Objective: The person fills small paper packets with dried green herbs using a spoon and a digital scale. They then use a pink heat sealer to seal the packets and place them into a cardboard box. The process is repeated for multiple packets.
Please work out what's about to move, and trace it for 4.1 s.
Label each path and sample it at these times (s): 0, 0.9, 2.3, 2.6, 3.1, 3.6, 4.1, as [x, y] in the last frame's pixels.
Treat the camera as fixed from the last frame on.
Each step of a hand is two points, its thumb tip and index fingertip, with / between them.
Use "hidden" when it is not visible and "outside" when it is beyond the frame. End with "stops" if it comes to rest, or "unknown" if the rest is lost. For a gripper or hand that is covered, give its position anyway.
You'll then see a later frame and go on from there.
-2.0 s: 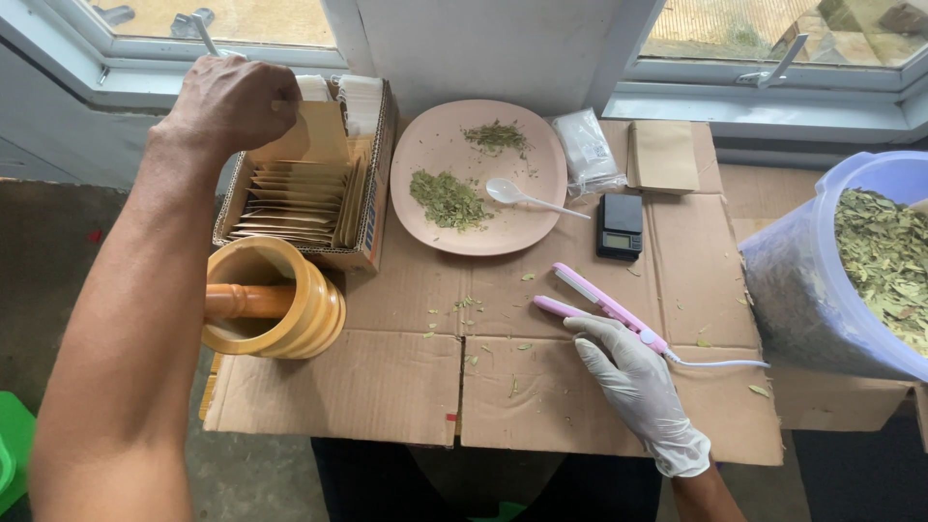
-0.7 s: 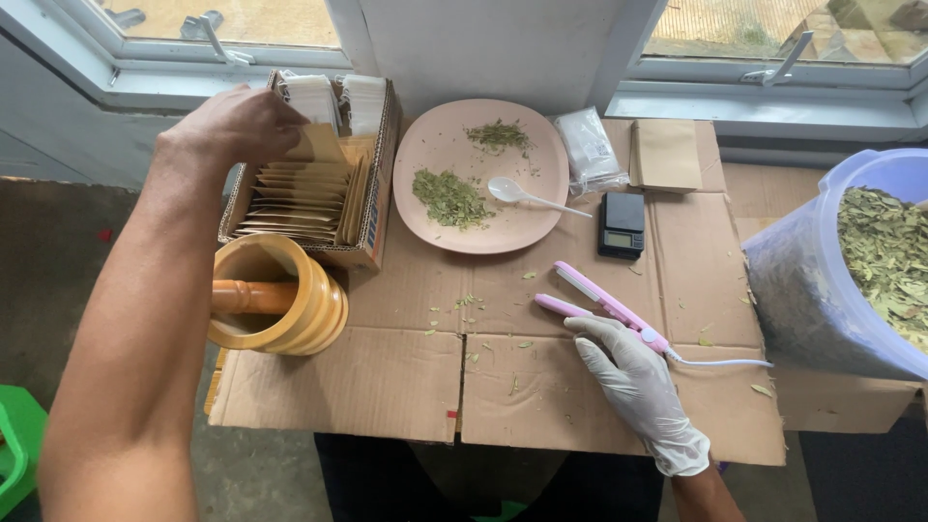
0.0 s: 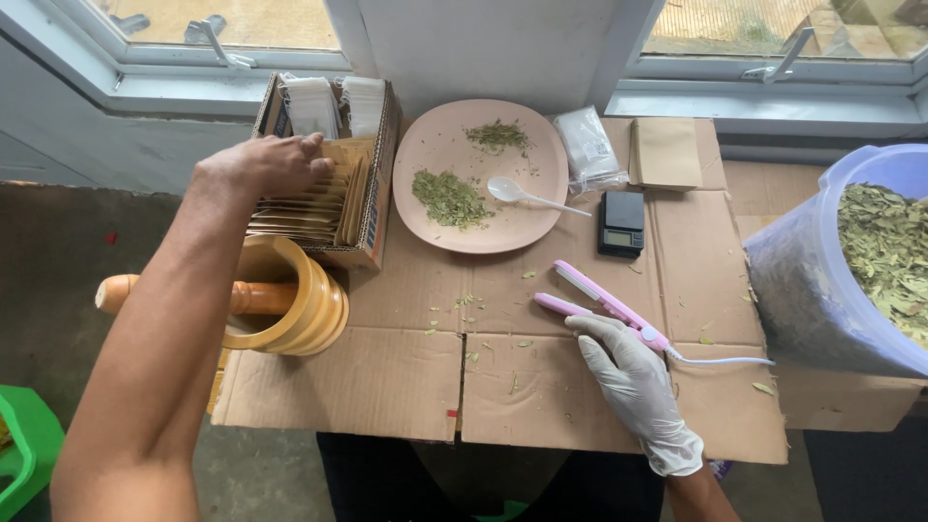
left hand: [331, 161]/[322, 132] [296, 113]/[299, 107] [352, 140]/[334, 120] [343, 127]/[339, 118] [316, 115]/[327, 117] [314, 121]/[285, 111] [311, 114]/[297, 114]
right hand: [585, 340]/[570, 321] [546, 373]/[536, 367] [549, 363]/[538, 355] stops

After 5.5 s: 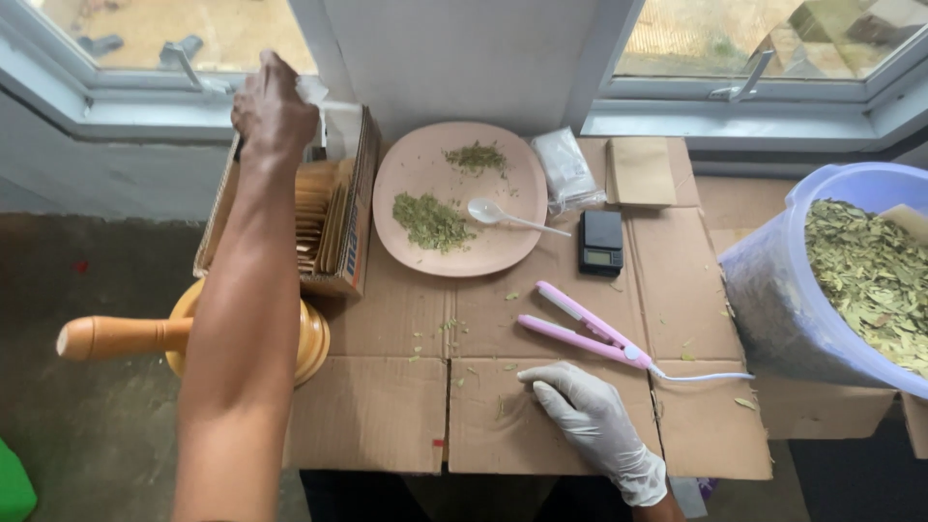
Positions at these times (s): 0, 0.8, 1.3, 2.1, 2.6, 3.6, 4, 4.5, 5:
white herb-filled tea bag: [309, 93] [454, 237] [486, 329] [472, 348] [467, 341] [487, 358] [488, 367] stops
pink heat sealer: [584, 328] [584, 328] [584, 328] [584, 328] [585, 323] [534, 363] stops
left hand: [291, 103]/[281, 73] [468, 224]/[451, 207] [505, 334]/[498, 312] [479, 356]/[479, 347] [472, 343]/[474, 337] [495, 368]/[497, 356] [499, 369]/[502, 356] stops
right hand: [537, 383]/[525, 376] [548, 376]/[532, 373] [508, 323]/[509, 302] [488, 338]/[490, 333] [576, 357]/[594, 312] [530, 389]/[537, 347] [530, 384]/[535, 350] stops

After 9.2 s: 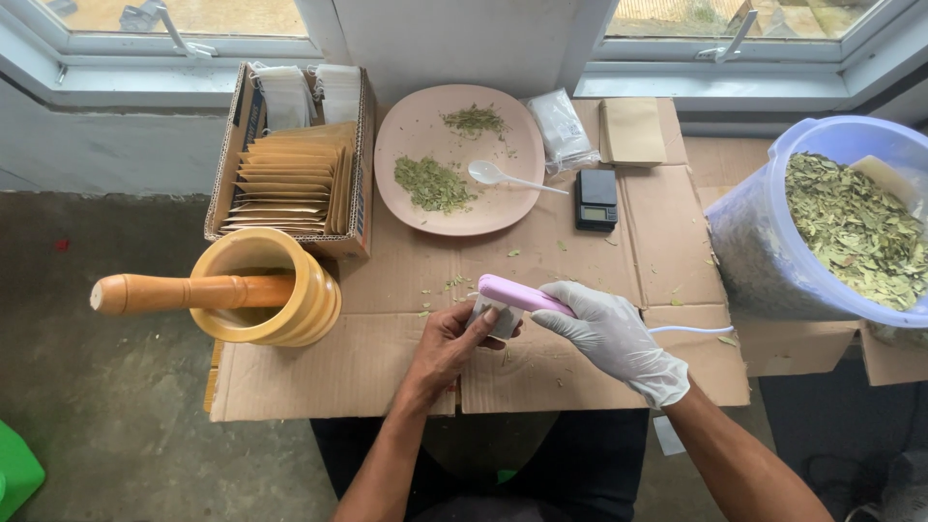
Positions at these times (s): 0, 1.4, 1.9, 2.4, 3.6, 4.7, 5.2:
white herb-filled tea bag: [496, 315] [494, 315] [493, 314] [492, 304] [463, 289] [465, 287] [471, 283]
pink heat sealer: [541, 300] [535, 303] [532, 304] [592, 255] [560, 288] stops
left hand: [502, 311]/[509, 306] [505, 315]/[509, 309] [502, 314]/[509, 308] [496, 307]/[502, 303] [465, 292]/[473, 290] [459, 296]/[470, 279] [467, 303]/[474, 280]
right hand: [533, 312]/[535, 299] [531, 315]/[533, 300] [532, 316]/[532, 295] [581, 279]/[591, 235] [653, 169]/[648, 140] [631, 159]/[632, 156] [671, 104]/[662, 111]

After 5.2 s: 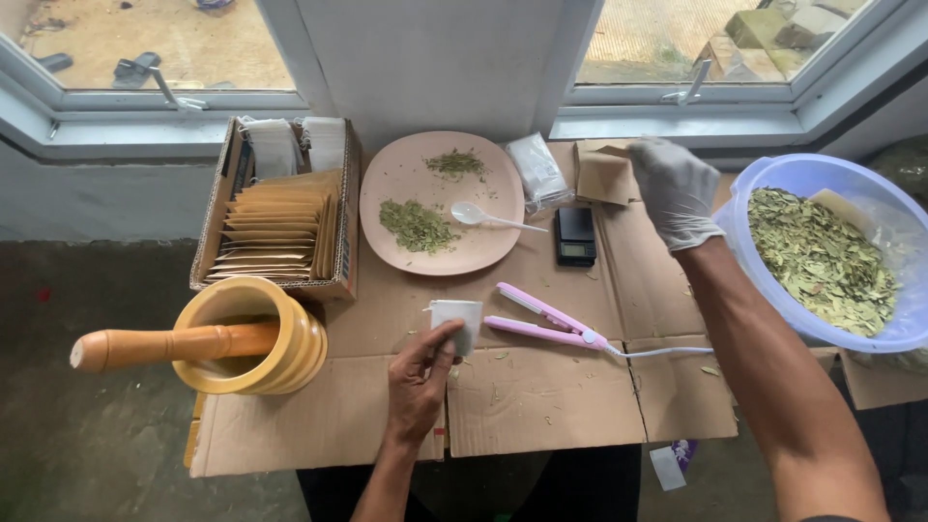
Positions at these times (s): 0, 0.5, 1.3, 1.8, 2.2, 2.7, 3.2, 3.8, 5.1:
white herb-filled tea bag: [455, 326] [492, 331] [478, 331] [487, 317] [538, 301] [524, 292] [553, 276] [518, 338] hidden
brown paper packet: [606, 173] [496, 288] [471, 320] [443, 325] [453, 335] [473, 342] [462, 356] [470, 335] [497, 336]
left hand: [452, 347]/[458, 323] [478, 343]/[495, 339] [466, 345]/[446, 281] [452, 339]/[420, 274] [422, 334]/[406, 267] [436, 330]/[448, 261] [429, 337]/[453, 272] [464, 341]/[473, 288] [495, 363]/[507, 306]
right hand: [638, 148]/[631, 155] [502, 274]/[483, 237] [490, 348]/[493, 301] [489, 324]/[484, 302] [563, 289]/[544, 274] [525, 296]/[515, 299] [534, 269]/[539, 271] [505, 328]/[508, 331] [486, 311]/[488, 329]

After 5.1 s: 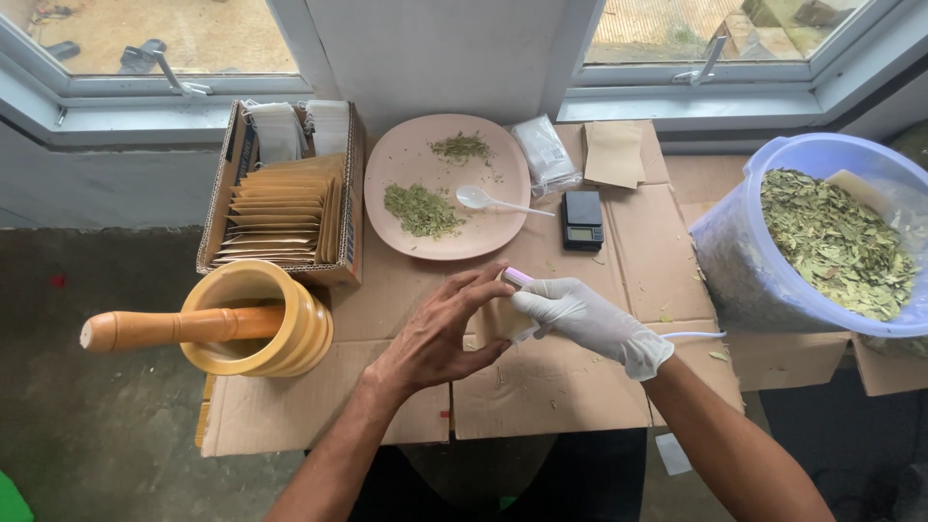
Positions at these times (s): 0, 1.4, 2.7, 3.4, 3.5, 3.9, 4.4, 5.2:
white herb-filled tea bag: hidden hidden hidden hidden hidden [536, 268] [504, 263] [504, 246]
brown paper packet: [505, 316] [503, 327] [511, 344] [506, 335] [500, 333] [471, 303] [482, 300] [482, 286]
left hand: [503, 345]/[515, 287] [484, 362]/[508, 274] [512, 369]/[530, 300] [506, 362]/[516, 305] [499, 357]/[507, 302] [479, 333]/[462, 272] [500, 328]/[470, 265] [512, 304]/[463, 245]
right hand: [494, 292]/[495, 311] [514, 327]/[508, 313] [524, 344]/[513, 322] [518, 330]/[486, 306] [510, 329]/[492, 308] [539, 280]/[545, 258] [512, 284]/[507, 262] [500, 256]/[508, 196]

